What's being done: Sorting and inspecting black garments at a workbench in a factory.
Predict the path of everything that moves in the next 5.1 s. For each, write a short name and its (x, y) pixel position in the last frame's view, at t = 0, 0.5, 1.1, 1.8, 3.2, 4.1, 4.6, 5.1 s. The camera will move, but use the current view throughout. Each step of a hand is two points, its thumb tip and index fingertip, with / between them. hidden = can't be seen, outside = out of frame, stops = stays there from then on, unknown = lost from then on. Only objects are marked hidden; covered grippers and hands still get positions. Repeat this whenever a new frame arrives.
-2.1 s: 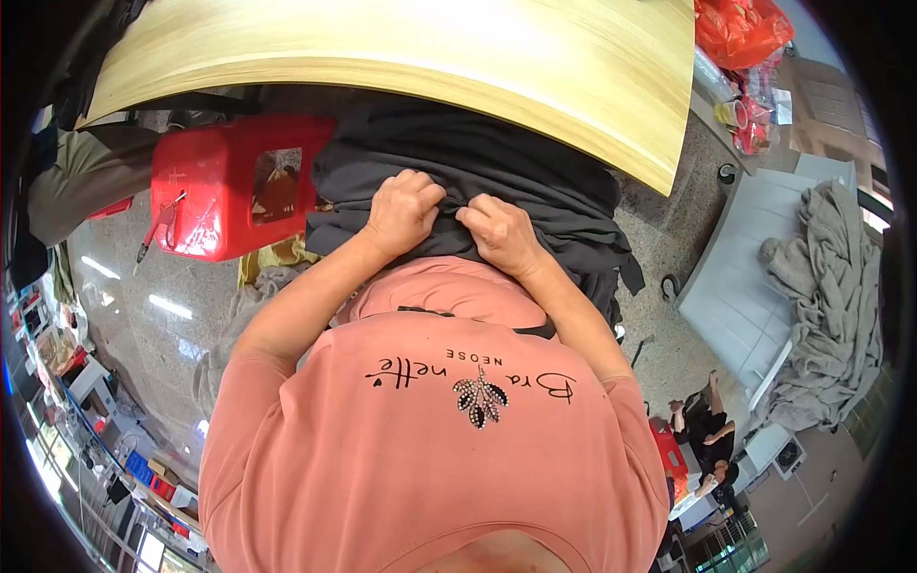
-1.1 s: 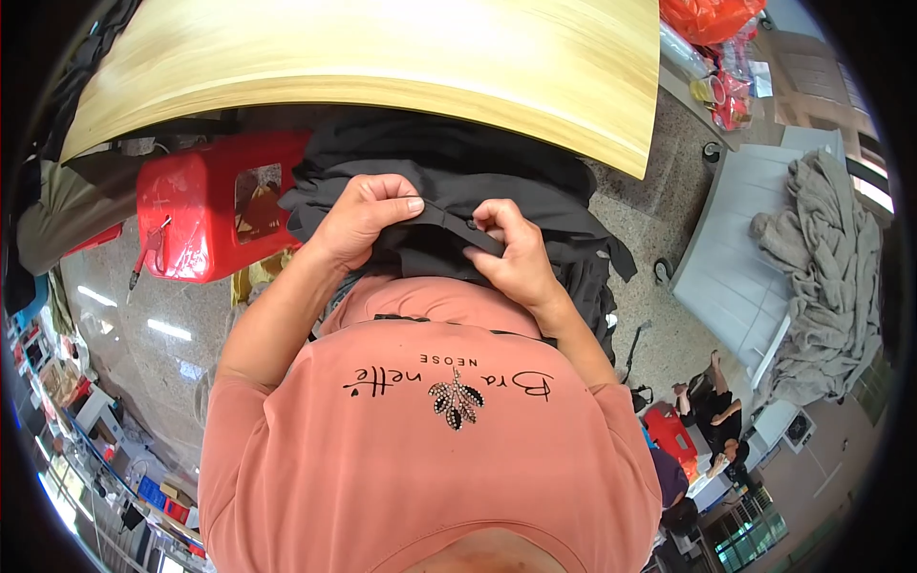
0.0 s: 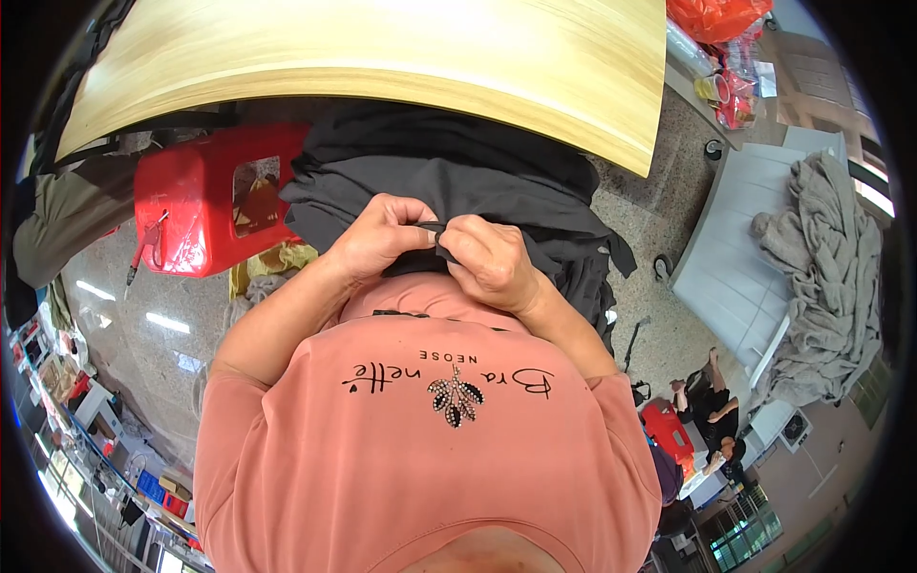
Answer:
left hand: (434, 240)/(440, 238) (431, 233)/(436, 229) (428, 226)/(433, 220) (422, 210)/(426, 205) (375, 194)/(376, 183) (370, 242)/(370, 235) (398, 217)/(397, 219) (412, 232)/(416, 229)
right hand: (458, 251)/(447, 240) (459, 240)/(448, 232) (456, 238)/(443, 220) (456, 213)/(449, 201) (496, 212)/(484, 195) (521, 205)/(513, 191) (460, 269)/(429, 267) (435, 240)/(438, 243)

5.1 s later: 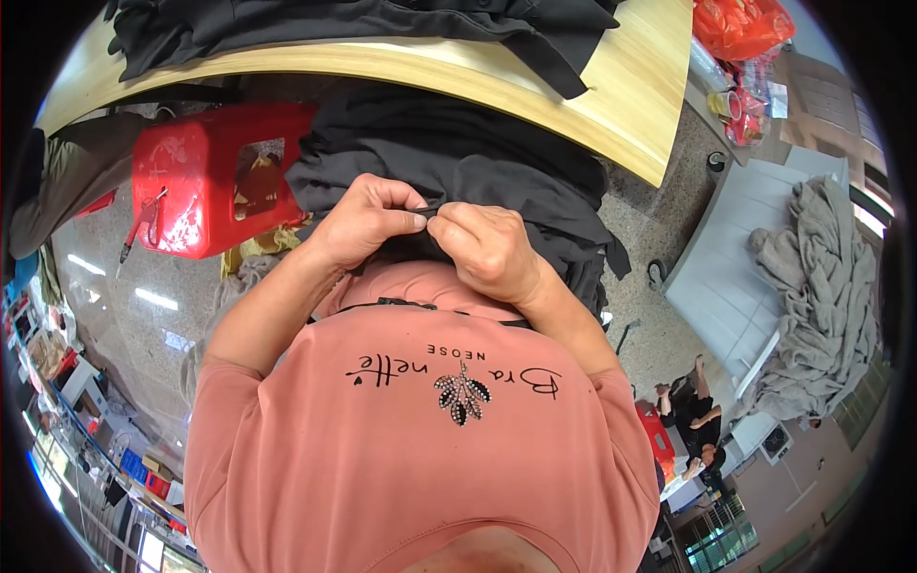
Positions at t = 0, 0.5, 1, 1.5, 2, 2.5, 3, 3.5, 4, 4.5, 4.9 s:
black buttoned garment: (451, 186) (446, 184) (445, 180) (446, 177) (435, 196) (432, 197) (433, 204) (443, 193) (449, 184) stops
left hand: (423, 223)/(427, 220) (418, 224)/(424, 218) (420, 217)/(421, 212) (427, 181)/(434, 181) (352, 204)/(351, 198) (350, 193)/(350, 199) (348, 200)/(350, 191) (415, 185)/(409, 188) (432, 208)/(435, 209) (426, 222)/(428, 219) (428, 226)/(429, 219)
right hand: (447, 233)/(451, 236) (439, 228)/(437, 219) (437, 221)/(439, 218) (457, 194)/(452, 189) (468, 228)/(467, 210) (482, 206)/(482, 199) (517, 184)/(519, 175) (467, 226)/(456, 222) (456, 225)/(448, 217) (454, 227)/(445, 223) (445, 230)/(447, 224)

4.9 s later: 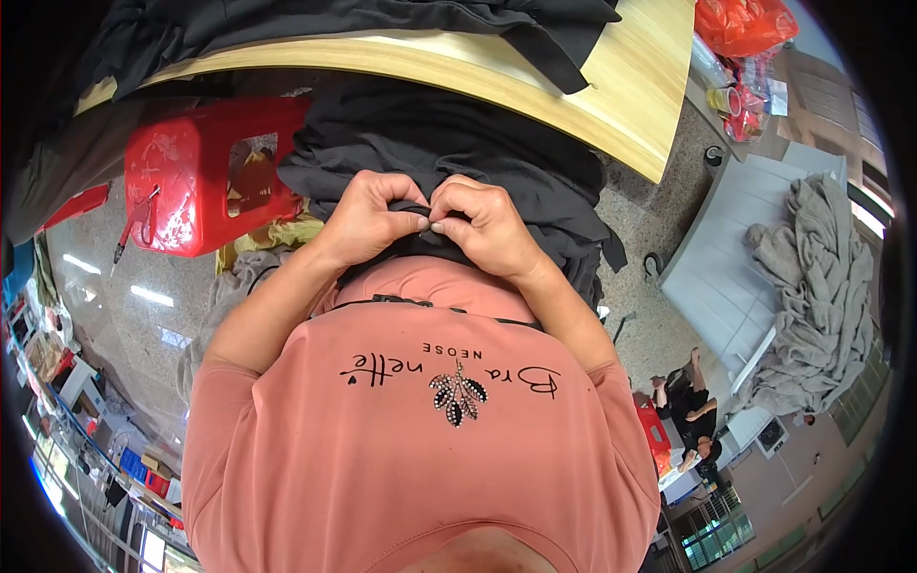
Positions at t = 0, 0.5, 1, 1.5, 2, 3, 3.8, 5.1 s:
black buttoned garment: (444, 175) (443, 175) (450, 190) (554, 173) (618, 468) (594, 317) hidden hidden
black buttoned garment: hidden hidden hidden hidden (459, 133) (459, 133) (454, 199) (481, 205)
left hand: (424, 223)/(425, 216) (422, 213)/(422, 204) (446, 220)/(446, 172) (571, 140)/(600, 119) (567, 535)/(577, 547) (350, 131)/(344, 105) (354, 157)/(333, 140) (415, 199)/(418, 192)
right hand: (441, 227)/(443, 221) (436, 216)/(440, 200) (472, 168)/(477, 162) (439, 273)/(420, 257) (492, 210)/(516, 174) (498, 191)/(512, 155) (605, 244)/(608, 220) (425, 217)/(420, 213)

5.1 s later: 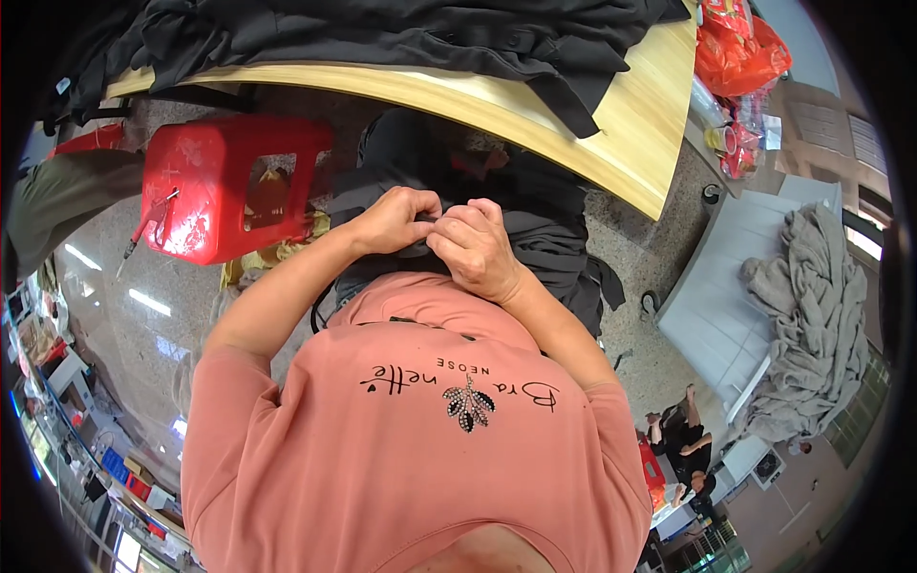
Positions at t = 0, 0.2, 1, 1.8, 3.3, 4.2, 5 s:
black buttoned garment: (494, 236) (494, 237) (496, 240) (461, 241) (453, 231) (463, 227) (463, 226)
left hand: (432, 229)/(434, 222) (434, 232)/(442, 224) (441, 241)/(455, 236) (448, 230)/(450, 226) (414, 205)/(412, 197) (419, 207)/(421, 207) (426, 220)/(431, 217)
right hand: (443, 245)/(439, 241) (450, 252)/(445, 251) (458, 253)/(453, 250) (468, 237)/(462, 229) (483, 210)/(484, 200) (430, 241)/(430, 238) (435, 234)/(437, 235)

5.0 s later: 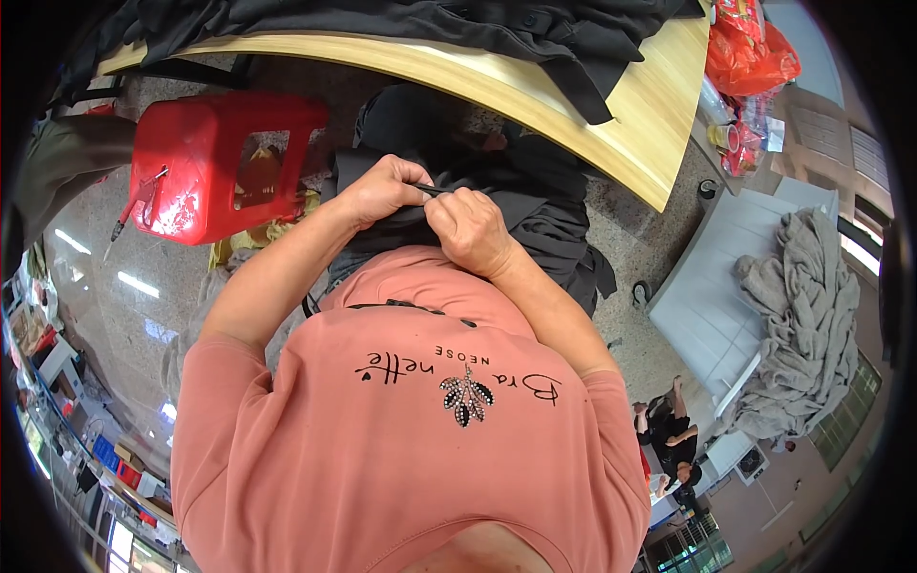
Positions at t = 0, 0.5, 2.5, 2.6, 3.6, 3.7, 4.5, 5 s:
black buttoned garment: (466, 208) (457, 205) (430, 209) (432, 209) (390, 215) (377, 220) (364, 199) (351, 198)
left hand: (427, 200)/(432, 198) (427, 199)/(432, 196) (394, 177)/(396, 176) (392, 172)/(395, 171) (407, 167)/(396, 167) (396, 175)/(389, 174) (376, 164)/(387, 166) (372, 163)/(388, 163)
right hand: (436, 215)/(439, 216) (445, 207)/(440, 203) (462, 194)/(469, 199) (459, 194)/(466, 197) (413, 205)/(421, 203) (404, 209)/(412, 207) (385, 196)/(391, 189) (380, 198)/(383, 187)

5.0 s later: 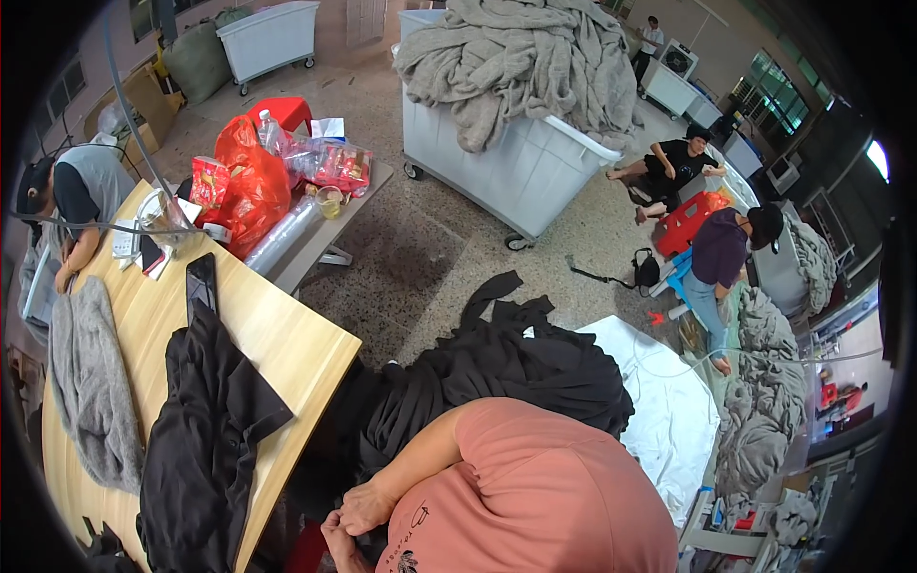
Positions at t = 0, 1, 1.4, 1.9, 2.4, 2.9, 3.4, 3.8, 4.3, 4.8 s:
black buttoned garment: (365, 541) (408, 478) (404, 476) (415, 464) (399, 474) (385, 483) (560, 299) (629, 378) (495, 353) (495, 353)
bunch of black garments: (208, 444) (208, 444) (208, 444) (208, 444) (208, 444) (208, 444) (208, 444) (208, 444) (208, 444) (277, 484)
left hand: (348, 519)/(350, 507) (368, 507)/(369, 506) (370, 502)/(367, 500) (377, 493)/(371, 492) (357, 514)/(353, 511) (352, 521)/(341, 512) (682, 385)/(674, 376) (605, 415)/(604, 405) (213, 472)/(177, 435) (313, 494)/(288, 496)
right hand: (364, 527)/(357, 524) (375, 511)/(371, 512) (371, 493)/(365, 501) (379, 481)/(374, 483) (362, 495)/(354, 495) (369, 494)/(366, 493) (395, 503)/(396, 496) (393, 487)/(389, 486) (402, 482)/(399, 479) (341, 475)/(321, 469)

